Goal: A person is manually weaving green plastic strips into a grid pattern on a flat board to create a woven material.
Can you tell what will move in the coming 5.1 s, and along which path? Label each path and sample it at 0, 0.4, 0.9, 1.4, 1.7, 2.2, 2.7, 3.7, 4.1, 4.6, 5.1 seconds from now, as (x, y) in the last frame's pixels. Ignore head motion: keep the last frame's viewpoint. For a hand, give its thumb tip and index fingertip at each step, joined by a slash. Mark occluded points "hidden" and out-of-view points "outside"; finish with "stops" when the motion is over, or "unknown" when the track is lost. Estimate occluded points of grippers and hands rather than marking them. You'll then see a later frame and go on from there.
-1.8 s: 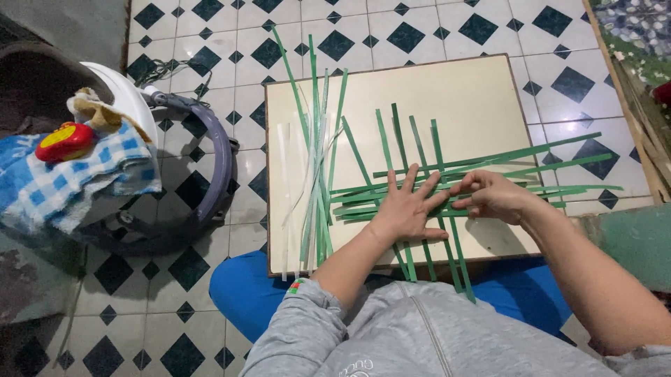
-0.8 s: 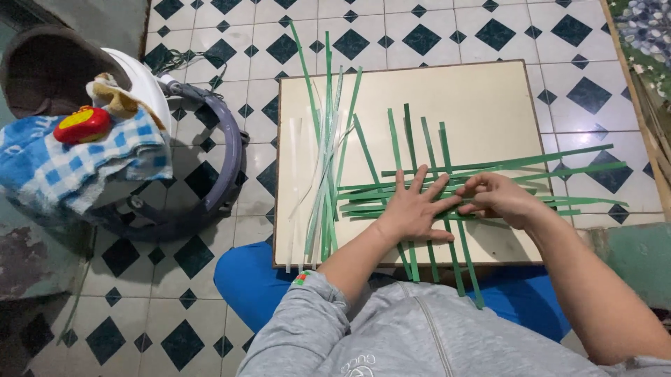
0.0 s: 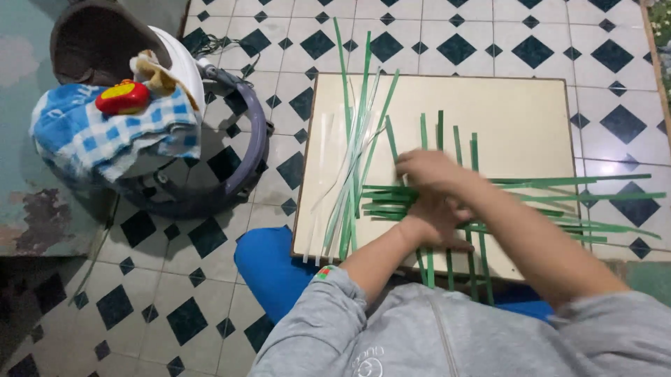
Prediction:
left hand: (478, 253)/(480, 214) (491, 246)/(475, 215) (454, 248)/(475, 209) (464, 235)/(487, 207) (456, 244)/(489, 211) (455, 225)/(489, 210) (479, 246)/(488, 207) (477, 247)/(490, 208) (467, 229)/(493, 209) (482, 245)/(475, 207) (482, 246)/(482, 205)
right hand: (406, 179)/(402, 181) (407, 207)/(392, 188) (401, 210)/(389, 184) (403, 206)/(391, 191) (405, 202)/(395, 192) (440, 291)/(448, 286) (408, 283)/(415, 276) (415, 275)/(421, 277) (423, 281)/(424, 278) (401, 229)/(410, 215) (400, 230)/(418, 215)

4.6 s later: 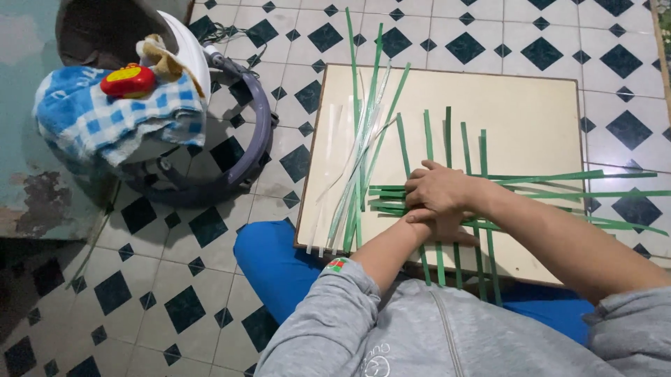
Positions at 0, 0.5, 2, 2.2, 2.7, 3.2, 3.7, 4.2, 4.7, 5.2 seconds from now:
long green plastic strip: (528, 178) (528, 178) (528, 178) (528, 178) (528, 178) (528, 178) (524, 178) (515, 178) (508, 172) (505, 172)
left hand: (484, 242)/(479, 205) (484, 243)/(485, 202) (465, 238)/(454, 213) (485, 238)/(487, 200) (486, 237)/(484, 197) (481, 244)/(492, 205) stops
right hand: (404, 223)/(413, 210) (403, 224)/(421, 211) (405, 222)/(419, 203) (400, 224)/(419, 207) (401, 223)/(421, 209) (493, 157)/(496, 156) (512, 176)/(512, 178) (513, 183)/(513, 182) (505, 180)/(503, 173) (506, 189)/(496, 180)

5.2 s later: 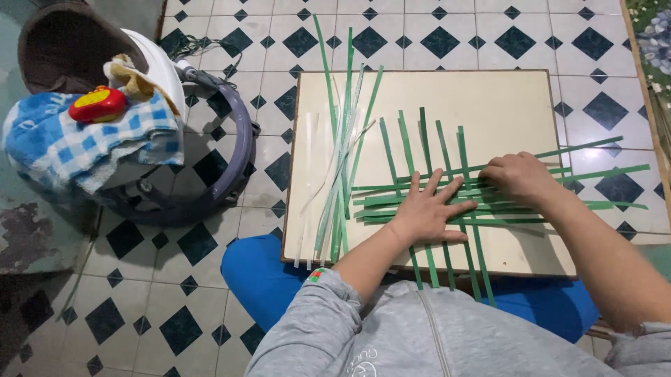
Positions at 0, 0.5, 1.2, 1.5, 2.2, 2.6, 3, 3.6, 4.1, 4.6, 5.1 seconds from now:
left hand: (470, 239)/(476, 201) (469, 238)/(476, 199) (468, 239)/(476, 200) (469, 240)/(477, 200) (467, 237)/(472, 199) (468, 238)/(471, 203) (468, 238)/(467, 205) (467, 236)/(462, 207) (470, 237)/(474, 203) stops
right hand: (491, 183)/(480, 174) (485, 179)/(482, 169) (505, 162)/(502, 165) (479, 152)/(478, 148) (406, 174)/(411, 174) (401, 173)/(406, 175) (399, 174)/(406, 175) (400, 172)/(403, 175) (408, 167)/(405, 164) (520, 167)/(517, 169) (489, 167)/(499, 177)

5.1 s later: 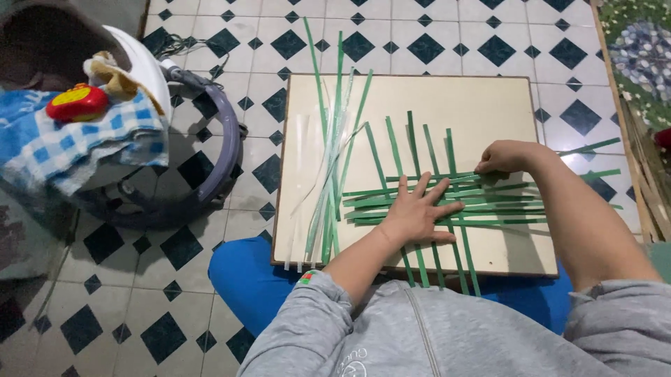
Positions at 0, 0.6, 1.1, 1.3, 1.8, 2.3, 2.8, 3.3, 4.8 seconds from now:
right hand: (475, 170)/(485, 179) (476, 167)/(478, 170) (471, 167)/(470, 170) (465, 169)/(466, 173) (441, 151)/(444, 151) (386, 176)/(369, 173) (383, 179)/(377, 178) (382, 176)/(377, 173) (406, 155)/(402, 154)

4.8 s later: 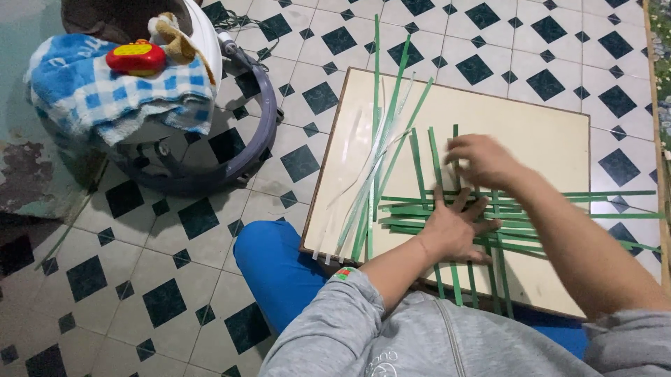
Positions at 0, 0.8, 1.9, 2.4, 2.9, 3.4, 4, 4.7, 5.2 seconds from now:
woven green strip lattice: (464, 220) (465, 220) (465, 217) (465, 218) (473, 220) (483, 226) (476, 223) stops
long green plastic strip: (519, 196) (518, 196) (504, 202) (502, 204) (504, 208) (514, 212) (509, 212) stops
left hand: (493, 263)/(499, 223) (493, 266)/(500, 223) (495, 263)/(499, 224) (494, 262)/(501, 227) (490, 263)/(495, 229) (431, 242)/(448, 178) (427, 239)/(455, 185) stops
right hand: (454, 167)/(448, 166) (511, 193)/(512, 199) (501, 199)/(494, 193) (504, 202)/(499, 193) (479, 248)/(488, 218) (514, 277)/(504, 207) (504, 262)/(503, 200) (504, 265)/(502, 203) (498, 259)/(487, 194)

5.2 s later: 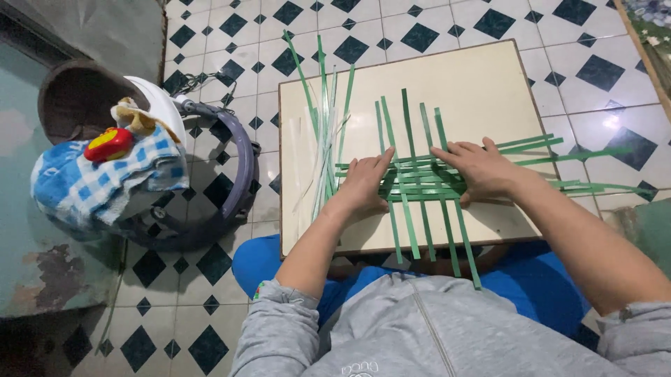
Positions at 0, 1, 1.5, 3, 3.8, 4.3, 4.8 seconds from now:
left hand: (387, 213)/(392, 151) (383, 208)/(387, 161) (378, 200)/(380, 162) (382, 209)/(368, 163) (387, 221)/(398, 153) (388, 226)/(398, 161) (397, 213)/(402, 172)
right hand: (464, 205)/(431, 149) (463, 202)/(433, 146) (469, 200)/(446, 145) (416, 221)/(412, 184) (418, 227)/(411, 185) (419, 228)/(410, 187) (427, 225)/(414, 187)

